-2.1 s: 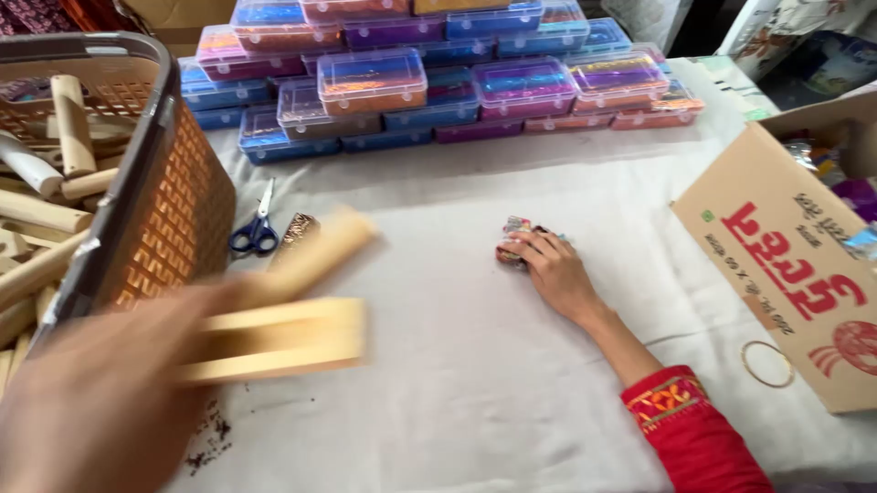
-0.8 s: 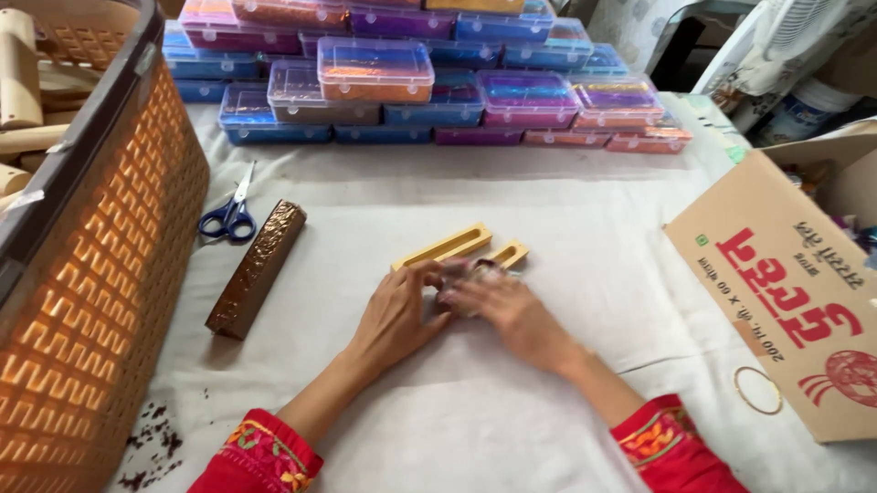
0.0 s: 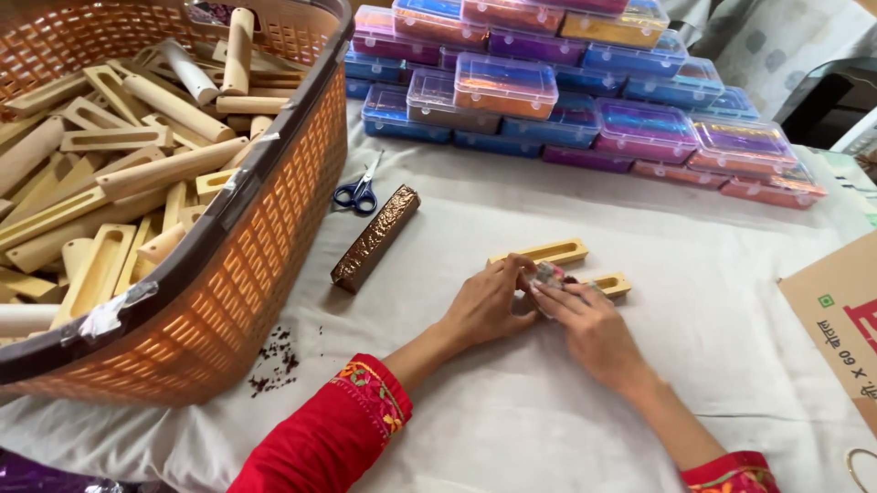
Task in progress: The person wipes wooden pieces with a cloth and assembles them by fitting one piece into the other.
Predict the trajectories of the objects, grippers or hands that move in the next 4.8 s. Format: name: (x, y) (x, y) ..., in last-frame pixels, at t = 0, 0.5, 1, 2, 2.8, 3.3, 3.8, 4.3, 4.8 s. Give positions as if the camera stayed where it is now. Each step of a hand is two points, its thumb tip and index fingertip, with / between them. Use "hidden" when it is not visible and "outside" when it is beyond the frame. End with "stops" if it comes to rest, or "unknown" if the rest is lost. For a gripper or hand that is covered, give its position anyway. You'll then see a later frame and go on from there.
patterned cloth rag: (548, 278) (573, 281) (568, 284) (579, 273) (589, 271) (620, 264) (616, 269) (576, 263) (563, 284)
slotted wooden piece: (586, 292) (571, 293) (582, 292) (591, 282) (588, 290) (589, 292) (590, 290) (585, 284) (597, 275)
left hand: (539, 312)/(527, 267) (538, 315)/(531, 271) (526, 405)/(546, 374) (282, 297)/(269, 278) (571, 314)/(554, 255) (570, 311)/(558, 260) (571, 313)/(564, 263) (569, 301)/(552, 253) (564, 306)/(552, 250)
right hand: (570, 320)/(539, 290) (592, 307)/(565, 294) (573, 313)/(565, 294) (588, 300)/(573, 280) (612, 309)/(582, 282) (627, 301)/(604, 280) (616, 302)/(604, 283) (598, 295)/(579, 260) (578, 313)/(558, 295)

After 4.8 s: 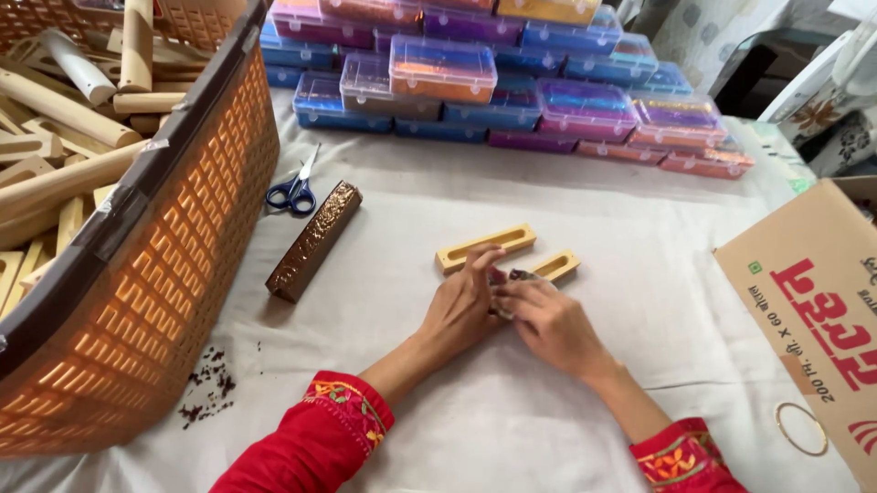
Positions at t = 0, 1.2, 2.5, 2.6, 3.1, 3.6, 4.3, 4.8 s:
patterned cloth rag: (507, 286) (533, 267) (546, 277) (522, 289) (526, 288) (527, 293) (517, 290) (513, 293)
slotted wooden piece: (540, 275) (539, 283) (529, 292) (551, 283) (561, 285) (549, 281) stops
left hand: (509, 309)/(493, 252) (514, 308)/(494, 249) (515, 315)/(497, 261) (518, 311)/(502, 261) (523, 312)/(511, 260) (519, 311)/(505, 259) stops
right hand: (523, 315)/(502, 298) (543, 303)/(529, 282) (560, 298)/(550, 284) (540, 314)/(525, 296) (536, 314)/(525, 290) (549, 314)/(533, 286) (547, 306)/(530, 283) (532, 315)/(515, 298)

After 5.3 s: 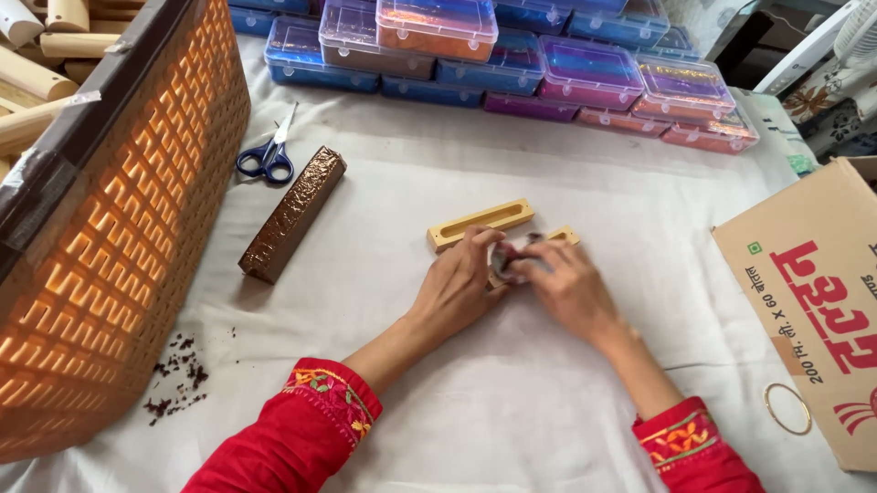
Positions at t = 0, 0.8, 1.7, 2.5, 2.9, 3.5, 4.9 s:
patterned cloth rag: (507, 260) (507, 256) (521, 256) (554, 247) (547, 240) (540, 245) (564, 239)
slotted wooden piece: (536, 255) (548, 247) (544, 251) (524, 266) (518, 266) (514, 262) (532, 259)
left hand: (506, 288)/(494, 234) (505, 287)/(494, 233) (505, 292)/(496, 236) (514, 294)/(502, 239) (509, 295)/(500, 245) (507, 292)/(491, 261) (509, 284)/(490, 263)
right hand: (534, 280)/(517, 267) (538, 277)/(512, 251) (519, 291)/(499, 261) (566, 276)/(553, 257) (559, 276)/(548, 258) (549, 267)/(544, 248) (574, 259)/(570, 241)

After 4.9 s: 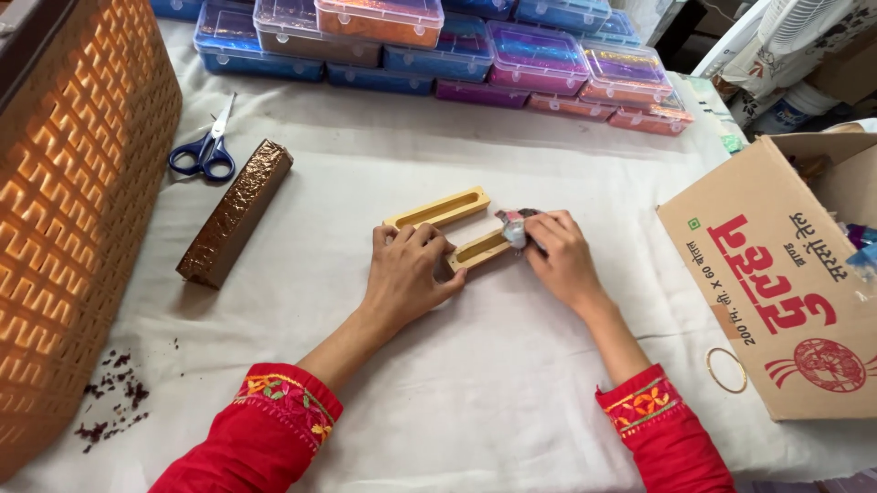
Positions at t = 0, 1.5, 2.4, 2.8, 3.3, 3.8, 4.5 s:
patterned cloth rag: (517, 227) (497, 222) (510, 222) (482, 245) (472, 235) (506, 224) (469, 244)
slotted wooden piece: (485, 248) (475, 244) (478, 247) (491, 240) (496, 233) (480, 245) (493, 239)
right hand: (526, 246)/(522, 229) (506, 245)/(499, 233) (507, 253)/(494, 240) (489, 257)/(474, 242) (483, 262)/(456, 242) (517, 251)/(496, 239) (487, 265)/(468, 251)

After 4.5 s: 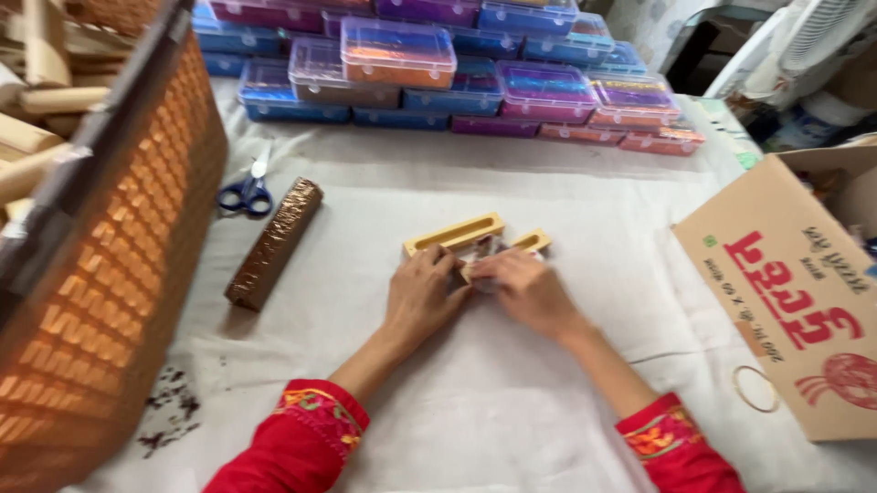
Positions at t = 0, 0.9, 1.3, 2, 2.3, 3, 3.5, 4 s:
patterned cloth rag: (484, 260) (484, 256) (511, 247) (503, 252) (545, 223) (500, 244) (541, 231) (539, 228)
right hand: (503, 281)/(483, 267) (501, 278)/(481, 265) (508, 274)/(494, 261) (501, 279)/(486, 266) (544, 249)/(529, 242) (508, 275)/(488, 257) (525, 264)/(514, 255) (539, 258)/(523, 251)

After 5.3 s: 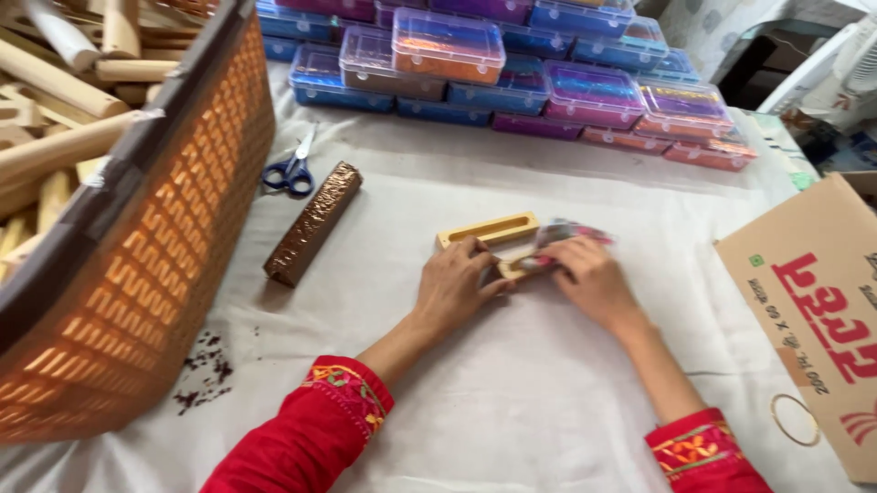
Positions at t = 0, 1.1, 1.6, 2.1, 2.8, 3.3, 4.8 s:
patterned cloth rag: (565, 240) (574, 244) (575, 241) (591, 242) (566, 245) (570, 239) (544, 249)
left hand: (510, 286)/(491, 265) (509, 291)/(494, 268) (497, 277)/(489, 238) (501, 281)/(495, 248) (496, 288)/(494, 231) (504, 292)/(492, 228) (509, 284)/(495, 268)
right hand: (554, 274)/(542, 256) (569, 274)/(551, 256) (578, 265)/(562, 249) (604, 260)/(593, 245) (570, 263)/(566, 257) (563, 268)/(556, 255) (542, 289)/(524, 272)

